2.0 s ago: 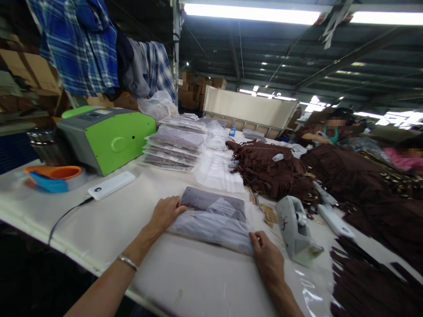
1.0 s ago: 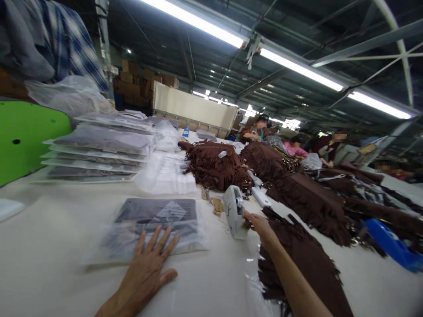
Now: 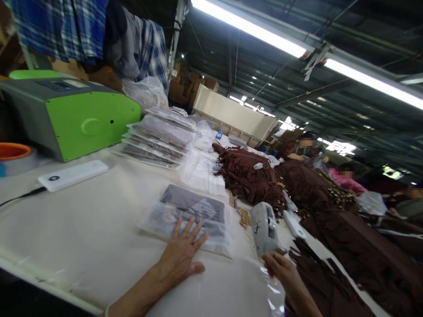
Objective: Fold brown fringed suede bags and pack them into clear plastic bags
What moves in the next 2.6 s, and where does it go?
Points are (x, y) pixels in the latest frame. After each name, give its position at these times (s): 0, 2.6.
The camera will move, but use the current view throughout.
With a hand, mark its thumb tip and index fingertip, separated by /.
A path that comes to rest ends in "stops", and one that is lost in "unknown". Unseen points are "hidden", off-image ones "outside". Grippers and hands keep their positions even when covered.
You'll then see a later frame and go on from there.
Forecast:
left hand: (199, 267)/(209, 234) (157, 210)/(156, 201)
right hand: (263, 255)/(264, 265) (246, 248)/(248, 256)

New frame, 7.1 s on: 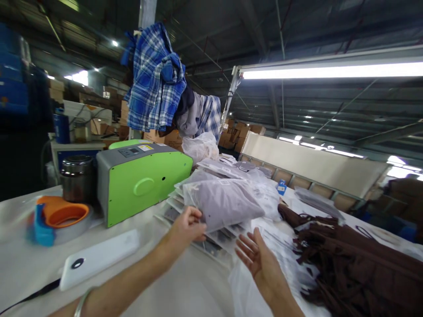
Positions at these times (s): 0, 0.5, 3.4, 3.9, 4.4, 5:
suede bag packed in clear plastic: (221, 203) (245, 240) (218, 184) stops
brown fringed suede bag: hidden hidden (376, 270) outside hidden hidden
left hand: (208, 230)/(200, 220) (212, 224)/(215, 220) unknown
right hand: (255, 226)/(250, 227) (264, 243)/(257, 239) outside outside unknown

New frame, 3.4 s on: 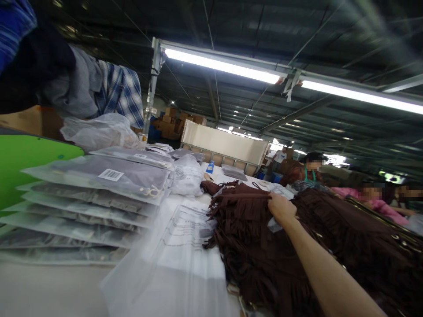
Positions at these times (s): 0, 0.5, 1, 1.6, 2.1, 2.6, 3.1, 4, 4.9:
brown fringed suede bag: (248, 210) (279, 281) hidden hidden hidden hidden hidden hidden hidden
right hand: (271, 200)/(267, 199) (320, 180)/(299, 170) unknown

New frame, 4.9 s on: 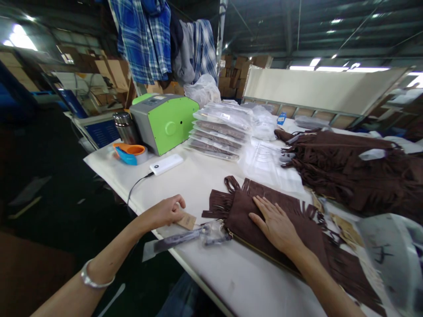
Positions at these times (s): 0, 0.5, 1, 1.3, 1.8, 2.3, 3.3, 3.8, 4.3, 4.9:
brown fringed suede bag: (272, 225) (272, 225) (272, 225) (272, 225) (272, 225) (272, 225) (272, 226) (270, 224) (281, 230) (278, 228)
left hand: (181, 216)/(183, 211) (207, 229)/(206, 225) (205, 231)/(206, 230) (209, 234)/(207, 227) (207, 237)/(207, 233) (207, 223)/(204, 223) (203, 219)/(205, 214) (205, 211)/(204, 213) (258, 196)/(260, 195) (215, 208)/(216, 210)
right hand: (251, 215)/(253, 199) (244, 212)/(246, 194) (212, 229)/(217, 227) (221, 223)/(220, 227) (217, 232)/(208, 228) (246, 213)/(244, 196) (219, 193)/(212, 185) (216, 199)/(212, 198) (291, 218)/(284, 215) (250, 225)/(250, 228)

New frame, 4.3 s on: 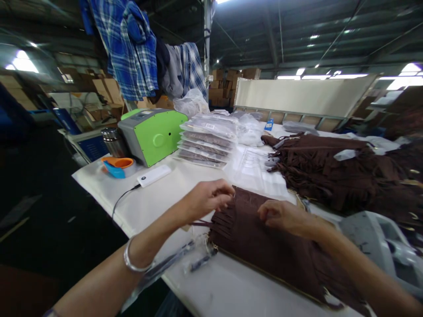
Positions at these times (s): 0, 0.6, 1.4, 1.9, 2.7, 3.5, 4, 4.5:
left hand: (229, 203)/(233, 202) (198, 218)/(199, 220) (222, 237)/(217, 207) (231, 227)/(220, 198) (244, 213)/(237, 190) (234, 196)/(234, 191) (236, 204)/(239, 205) (241, 208)/(241, 210)
right hand: (270, 223)/(263, 221) (231, 233)/(232, 237) (240, 208)/(233, 205) (242, 202)/(240, 205) (268, 211)/(261, 207) (238, 206)/(239, 199) (240, 230)/(239, 207) (247, 231)/(247, 225)

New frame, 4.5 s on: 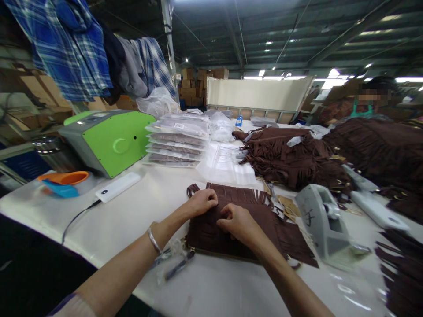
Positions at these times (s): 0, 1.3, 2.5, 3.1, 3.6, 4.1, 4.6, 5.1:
brown fringed suede bag: (235, 225) (232, 224) (239, 225) (233, 225) (232, 224) (230, 221) (224, 230) (222, 229)
left hand: (213, 203)/(214, 204) (209, 192)/(208, 195) (224, 218)/(216, 199) (309, 263)/(304, 238) (307, 242)/(305, 245) (285, 221)/(285, 212) (265, 235)/(264, 220) (249, 204)/(254, 202)
right hand: (220, 224)/(220, 218) (207, 210)/(207, 210) (325, 280)/(319, 277) (348, 277)/(332, 270) (356, 274)/(320, 258) (308, 219)/(298, 215) (307, 251)/(297, 241) (265, 235)/(265, 220)

